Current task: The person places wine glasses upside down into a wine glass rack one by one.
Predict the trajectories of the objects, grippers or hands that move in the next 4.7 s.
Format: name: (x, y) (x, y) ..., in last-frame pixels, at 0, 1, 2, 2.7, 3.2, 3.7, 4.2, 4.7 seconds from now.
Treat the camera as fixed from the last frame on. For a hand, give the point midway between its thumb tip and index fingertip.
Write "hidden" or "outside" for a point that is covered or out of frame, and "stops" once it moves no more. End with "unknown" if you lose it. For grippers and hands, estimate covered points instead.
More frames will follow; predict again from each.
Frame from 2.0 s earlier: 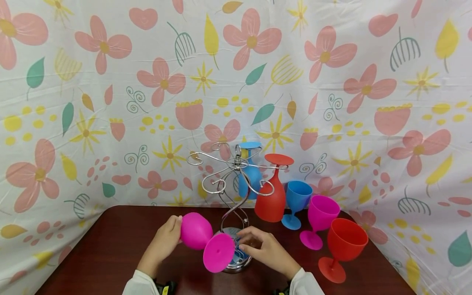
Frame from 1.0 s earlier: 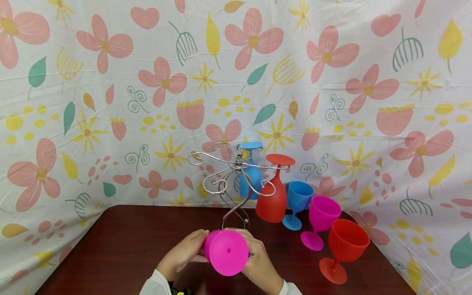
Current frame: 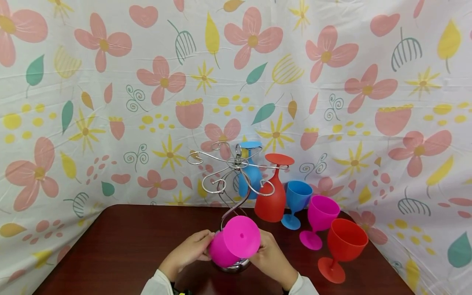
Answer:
pink plastic wine glass: (231, 245) (251, 240) (275, 226) (258, 215) (254, 220) (257, 224) stops
left hand: (223, 240) (230, 214) stops
right hand: (245, 244) (260, 225) (289, 205) (264, 191) (259, 196) (264, 202) (270, 205) (272, 205)

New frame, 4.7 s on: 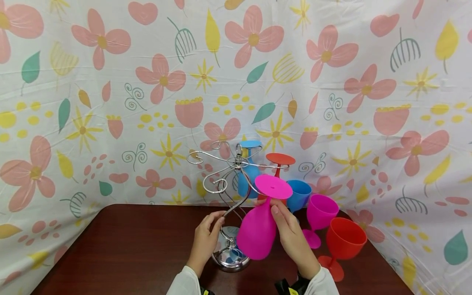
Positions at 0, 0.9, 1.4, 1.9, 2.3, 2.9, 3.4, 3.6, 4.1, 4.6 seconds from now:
red plastic wine glass: (342, 245) (342, 245) (342, 245) (340, 245) (340, 247) (336, 248) (324, 252) (314, 255) (294, 255) (268, 266)
right hand: (273, 204) (295, 222) (329, 228) (340, 239) (343, 243) (345, 243) (340, 236) (333, 237) (317, 239) (292, 249)

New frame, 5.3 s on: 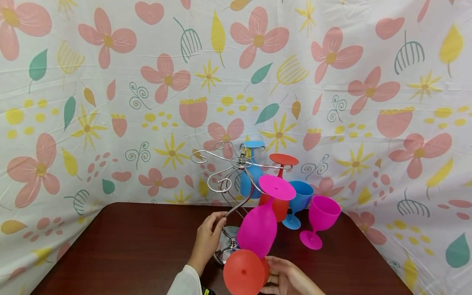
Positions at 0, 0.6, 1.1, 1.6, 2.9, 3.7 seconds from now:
red plastic wine glass: (250, 271) (244, 269) (239, 269) (235, 267) (216, 260) (200, 245)
left hand: (234, 217) (230, 219) (246, 256) (248, 257) (229, 241) (209, 224)
right hand: (270, 262) (260, 269) (255, 268) (250, 264) unknown

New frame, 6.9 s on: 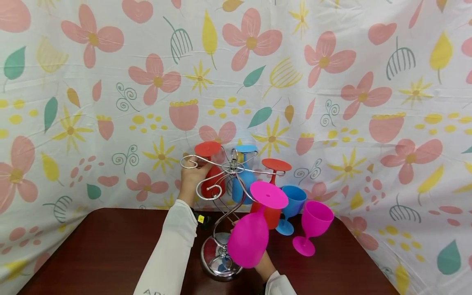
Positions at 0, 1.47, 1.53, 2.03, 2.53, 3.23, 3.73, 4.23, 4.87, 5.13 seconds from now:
pink plastic wine glass: (313, 225) (313, 225) (313, 225) (313, 225) (313, 225) (313, 225) (313, 225) (312, 227) (305, 237) (299, 242)
left hand: (217, 162) (210, 209) (211, 212) (216, 222) (216, 222) (217, 223) (217, 223) (217, 224) (214, 223) (211, 222)

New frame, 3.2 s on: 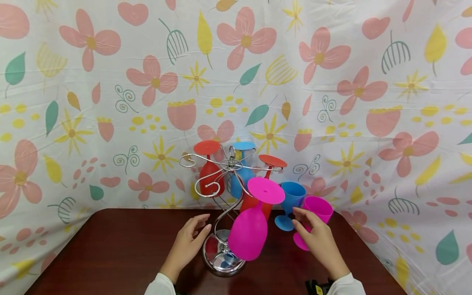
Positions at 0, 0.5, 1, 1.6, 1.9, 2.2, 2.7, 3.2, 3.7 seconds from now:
pink plastic wine glass: (315, 216) (315, 216) (310, 222) (303, 232) (298, 236) (284, 248) (266, 261) (250, 266) (239, 271)
left hand: (218, 221) (217, 221) (217, 221) (214, 220) (212, 219) (210, 219) (219, 233) (236, 255) (246, 265)
right hand: (300, 215) (318, 214) (318, 220) (322, 217) (322, 218) (305, 227) (277, 245) (259, 256) (250, 260)

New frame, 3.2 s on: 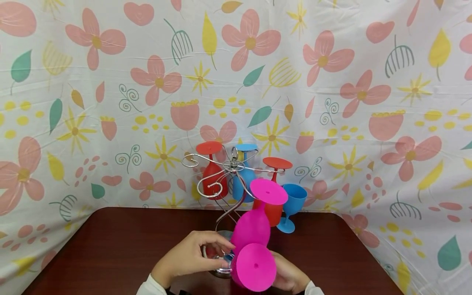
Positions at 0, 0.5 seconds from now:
pink plastic wine glass: (251, 267) (240, 272)
left hand: (237, 256) (247, 267)
right hand: (260, 258) (251, 262)

